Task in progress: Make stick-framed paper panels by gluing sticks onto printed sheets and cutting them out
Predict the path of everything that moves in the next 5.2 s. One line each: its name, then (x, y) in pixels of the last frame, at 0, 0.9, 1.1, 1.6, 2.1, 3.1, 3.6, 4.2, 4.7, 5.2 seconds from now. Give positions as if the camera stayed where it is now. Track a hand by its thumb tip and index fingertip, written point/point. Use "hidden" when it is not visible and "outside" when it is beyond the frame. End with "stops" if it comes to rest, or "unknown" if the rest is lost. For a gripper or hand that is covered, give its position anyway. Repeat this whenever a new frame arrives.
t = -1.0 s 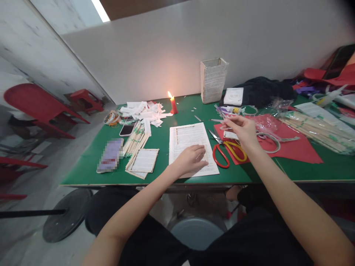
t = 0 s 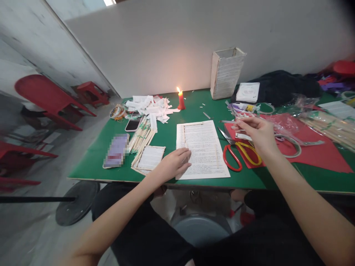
translucent hot glue stick: (230, 122) (228, 124) (226, 125) (225, 126) (222, 121) (179, 89) stops
left hand: (190, 163)/(193, 156) (184, 143)/(187, 141) (184, 143)/(188, 139) (185, 142)/(188, 139) (183, 143)/(185, 137) stops
right hand: (236, 121)/(238, 122) (233, 124)/(235, 124) (231, 125)/(234, 125) (231, 126)/(232, 125) (227, 122)/(228, 122) (180, 87)/(179, 89) stops

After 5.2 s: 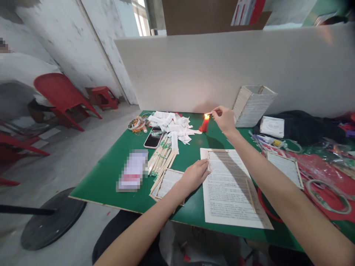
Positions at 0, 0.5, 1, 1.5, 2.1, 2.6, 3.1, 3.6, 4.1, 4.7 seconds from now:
translucent hot glue stick: (211, 113) (210, 114) (210, 114) (210, 114) (210, 113) (210, 113) (210, 113) (236, 111) (268, 140) (257, 145)
right hand: (213, 112)/(212, 114) (213, 112)/(211, 114) (212, 112)/(211, 114) (212, 113)/(210, 114) (212, 112)/(211, 114) (212, 112)/(211, 114) (212, 112)/(211, 114) (244, 112)/(245, 113) (272, 142)/(272, 142) (265, 147)/(263, 146)

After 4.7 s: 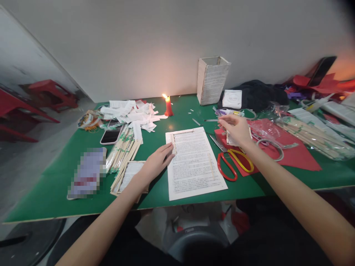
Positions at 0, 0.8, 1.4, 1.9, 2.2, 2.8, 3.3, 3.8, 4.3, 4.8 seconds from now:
translucent hot glue stick: (214, 120) (201, 131) (200, 130) (200, 131) (201, 132) (202, 134) (202, 137) (202, 138) (203, 142) (204, 144)
right hand: (219, 121)/(218, 120) (205, 130)/(207, 131) (205, 130)/(207, 131) (205, 131)/(206, 131) (205, 132)/(207, 132) (206, 134)/(205, 135) (207, 136)/(204, 137) (207, 138)/(205, 140) (208, 140)/(206, 144) (209, 140)/(207, 143)

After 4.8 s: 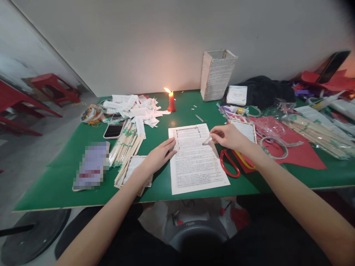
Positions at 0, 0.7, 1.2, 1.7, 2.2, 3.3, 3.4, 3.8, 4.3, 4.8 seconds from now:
translucent hot glue stick: (207, 140) (206, 138) (205, 137) (204, 136) (207, 142) (213, 136) (214, 136) stops
thin wooden stick: (215, 160) (215, 160) (215, 160) (215, 160) (215, 160) (198, 170) (199, 170) (197, 152) (197, 140) (200, 136)
left hand: (177, 151)/(178, 142) (176, 151)/(178, 142) (177, 151)/(179, 142) (176, 151)/(179, 141) (177, 151)/(179, 142) (201, 180)/(200, 167) (203, 180)/(199, 165) (202, 155)/(202, 144) (200, 151)/(201, 138) (203, 146)/(203, 133)
right hand: (213, 136)/(210, 139) (210, 133)/(208, 137) (208, 133)/(207, 136) (207, 136)/(207, 141) (212, 141)/(212, 148) (219, 135)/(216, 138) (220, 135)/(216, 138) (222, 135)/(218, 137) stops

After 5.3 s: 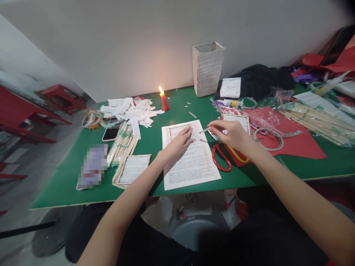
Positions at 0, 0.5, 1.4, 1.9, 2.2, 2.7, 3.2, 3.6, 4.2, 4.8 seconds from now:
translucent hot glue stick: (204, 130) (204, 131) (205, 131) (205, 131) (205, 131) (206, 130) (207, 130) (207, 129) (191, 100) (160, 89)
right hand: (210, 129)/(207, 130) (211, 129)/(207, 130) (211, 129)/(207, 130) (211, 130)/(208, 131) (212, 129)/(208, 130) (212, 129)/(208, 129) (213, 129)/(209, 129) (214, 128)/(210, 128) (195, 97)/(197, 99) (163, 86)/(164, 87)

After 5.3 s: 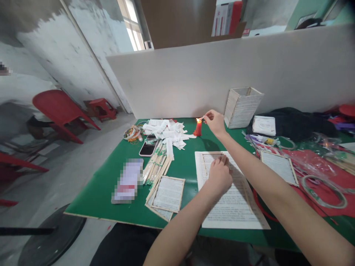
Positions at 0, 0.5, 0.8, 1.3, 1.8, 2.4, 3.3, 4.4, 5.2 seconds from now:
translucent hot glue stick: (202, 118) (202, 119) (202, 118) (201, 118) (201, 118) (202, 118) (202, 118) (202, 118) (231, 121)
right hand: (204, 116)/(205, 118) (204, 116)/(205, 118) (204, 117)/(205, 118) (204, 116)/(205, 117) (203, 115)/(204, 117) (204, 115)/(205, 117) (203, 116)/(204, 117) (202, 115)/(204, 117) (230, 117)/(233, 117)

